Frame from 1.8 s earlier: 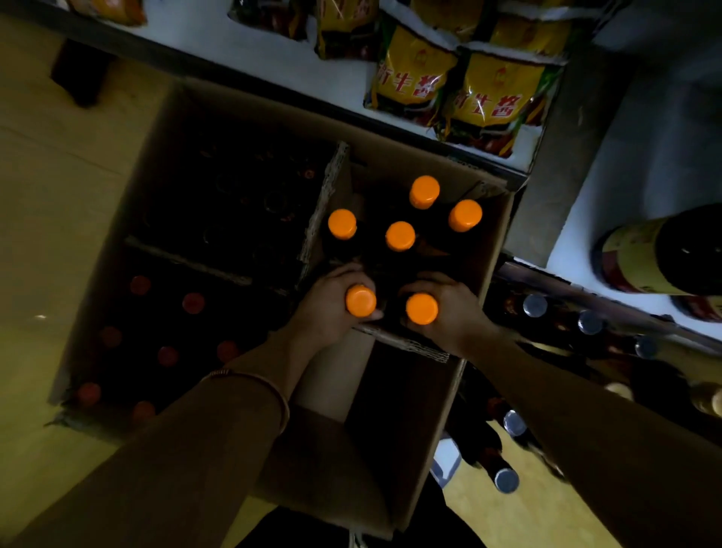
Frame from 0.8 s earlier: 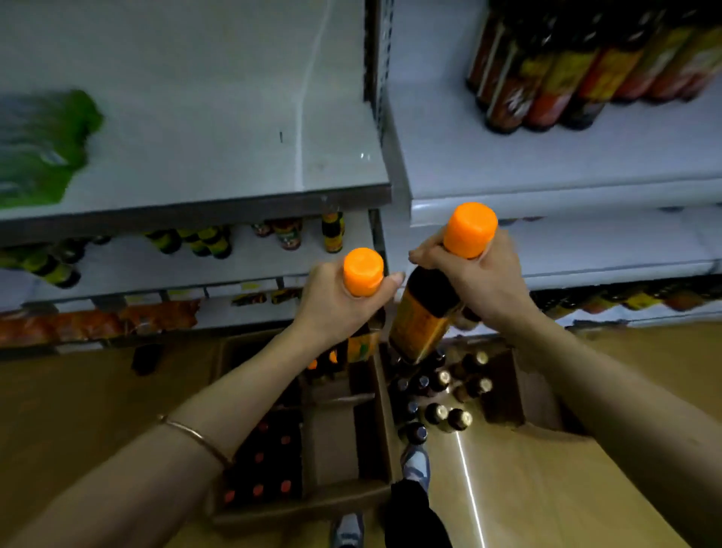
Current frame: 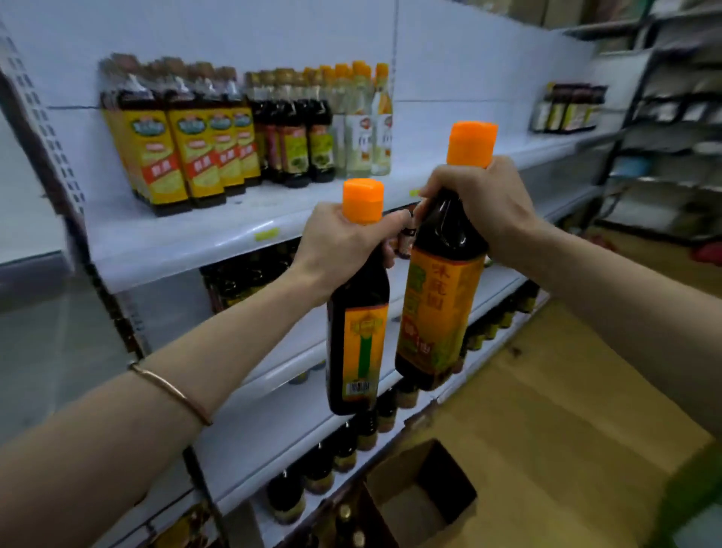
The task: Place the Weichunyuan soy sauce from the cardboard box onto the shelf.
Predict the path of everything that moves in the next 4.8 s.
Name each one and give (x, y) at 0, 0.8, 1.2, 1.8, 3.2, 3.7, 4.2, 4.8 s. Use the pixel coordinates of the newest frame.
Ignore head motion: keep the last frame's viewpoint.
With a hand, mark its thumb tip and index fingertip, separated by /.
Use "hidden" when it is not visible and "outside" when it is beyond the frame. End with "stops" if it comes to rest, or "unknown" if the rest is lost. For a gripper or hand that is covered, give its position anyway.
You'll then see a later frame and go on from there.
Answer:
orange-capped soy sauce bottle: (358, 307) (530, 188) (551, 162) (544, 126) (397, 130) (395, 128) (389, 127) (375, 128)
orange-capped soy sauce bottle: (443, 269) (587, 172) (603, 152) (582, 111) (421, 124) (416, 122) (418, 121) (398, 124)
left hand: (406, 211)/(390, 248) (563, 126)/(559, 146) (582, 106)/(576, 121) (563, 79)/(563, 87) (404, 82)/(399, 93) (409, 82)/(391, 81) (404, 123)/(381, 107) (388, 124)/(371, 120)
right hand: (421, 190)/(424, 205) (575, 124)/(579, 131) (599, 109)/(598, 116) (574, 77)/(577, 80) (407, 93)/(410, 97) (409, 85)/(405, 95) (415, 124)/(409, 101) (397, 125)/(392, 121)

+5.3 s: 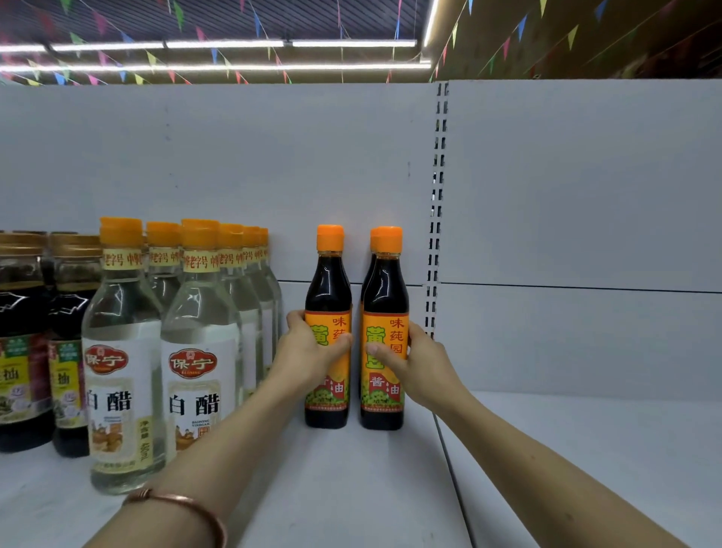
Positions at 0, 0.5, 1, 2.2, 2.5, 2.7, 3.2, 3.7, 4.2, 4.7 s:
left hand: (347, 331)/(313, 313) (348, 331)/(315, 313) (351, 333)/(312, 309) outside unknown

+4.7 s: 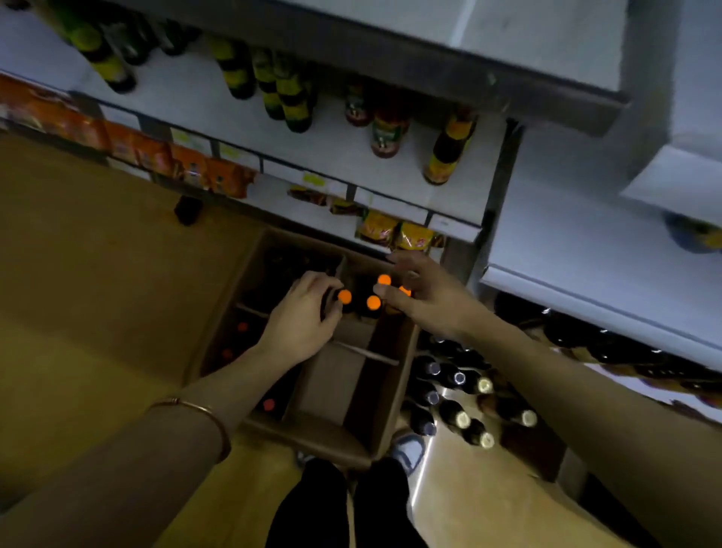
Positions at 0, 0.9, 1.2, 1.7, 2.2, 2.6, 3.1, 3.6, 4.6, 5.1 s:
orange-capped soy sauce bottle: (371, 310) (374, 310) (371, 321) (374, 321) (392, 328) (433, 314) hidden hidden hidden hidden
left hand: (340, 301)/(340, 284) (352, 307)/(348, 284) (354, 314)/(354, 298) (353, 313)/(355, 298) (366, 312)/(360, 310) (394, 301)/(390, 297) unknown
right hand: (372, 284)/(383, 256) (362, 316)/(373, 295) (359, 321)/(365, 307) (361, 322)/(365, 302) (375, 327)/(383, 309) (415, 316)/(420, 291) unknown

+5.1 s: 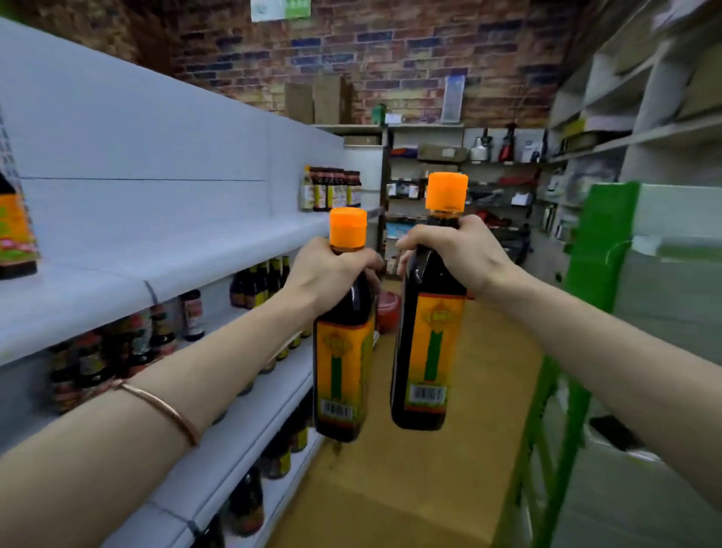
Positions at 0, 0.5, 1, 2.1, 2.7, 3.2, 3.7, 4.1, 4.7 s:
orange-capped soy sauce bottle: (344, 332) (328, 268) (221, 232) outside outside outside outside outside outside
orange-capped soy sauce bottle: (432, 311) (375, 250) (257, 209) (48, 210) (53, 211) (56, 211) (44, 211) (34, 212) (21, 211)
left hand: (378, 257)/(377, 281) (344, 225)/(346, 238) (221, 184)/(230, 198) outside (12, 206)/outside outside (9, 213)/outside (7, 234)/outside outside
right hand: (394, 239)/(407, 254) (355, 208)/(359, 220) (229, 169)/(231, 176) outside/(4, 179) (10, 168)/(14, 185) (19, 183)/(24, 174) (32, 223)/(21, 174) (12, 223)/(11, 171) (3, 222)/(3, 195)

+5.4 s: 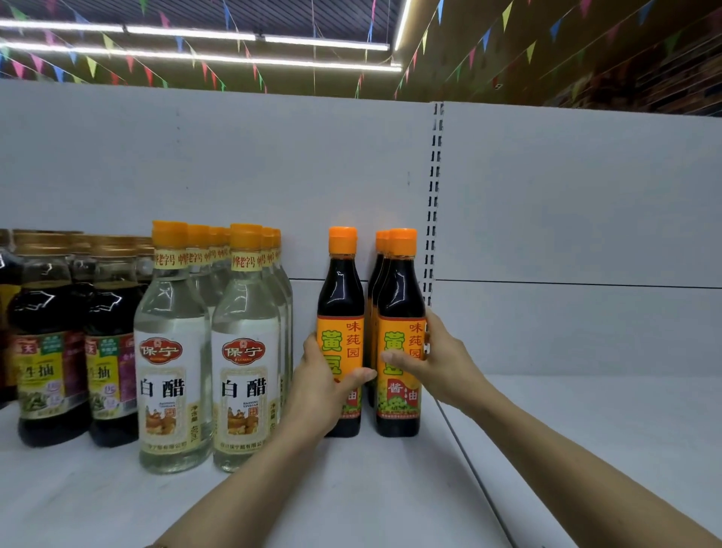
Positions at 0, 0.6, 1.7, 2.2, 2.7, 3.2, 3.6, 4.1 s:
left hand: (371, 366)/(327, 332) (345, 472)/(350, 462) unknown
right hand: (381, 349)/(400, 311) (422, 461)/(417, 439) unknown

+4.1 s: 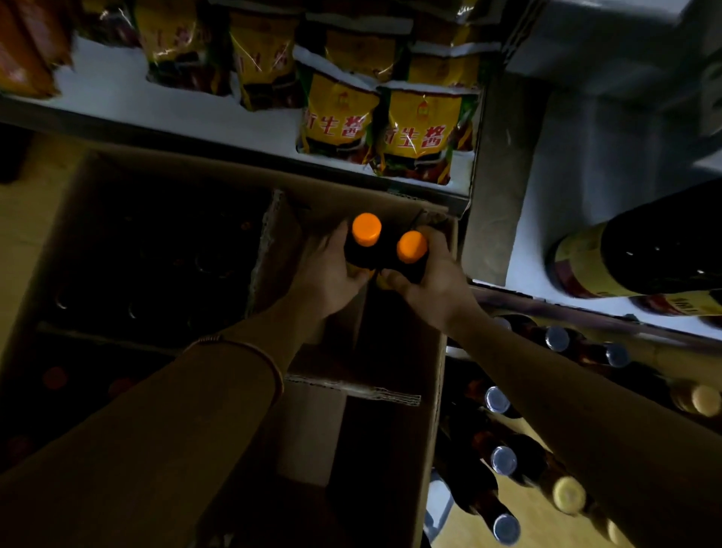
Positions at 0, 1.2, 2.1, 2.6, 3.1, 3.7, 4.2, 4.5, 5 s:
orange-capped soy sauce bottle: (363, 249) (308, 287) hidden hidden hidden hidden hidden hidden hidden
orange-capped soy sauce bottle: (405, 262) (412, 301) hidden hidden hidden hidden hidden hidden hidden
left hand: (368, 269)/(346, 214) (348, 293)/(336, 264) unknown
right hand: (385, 273)/(411, 229) (386, 294)/(392, 282) unknown

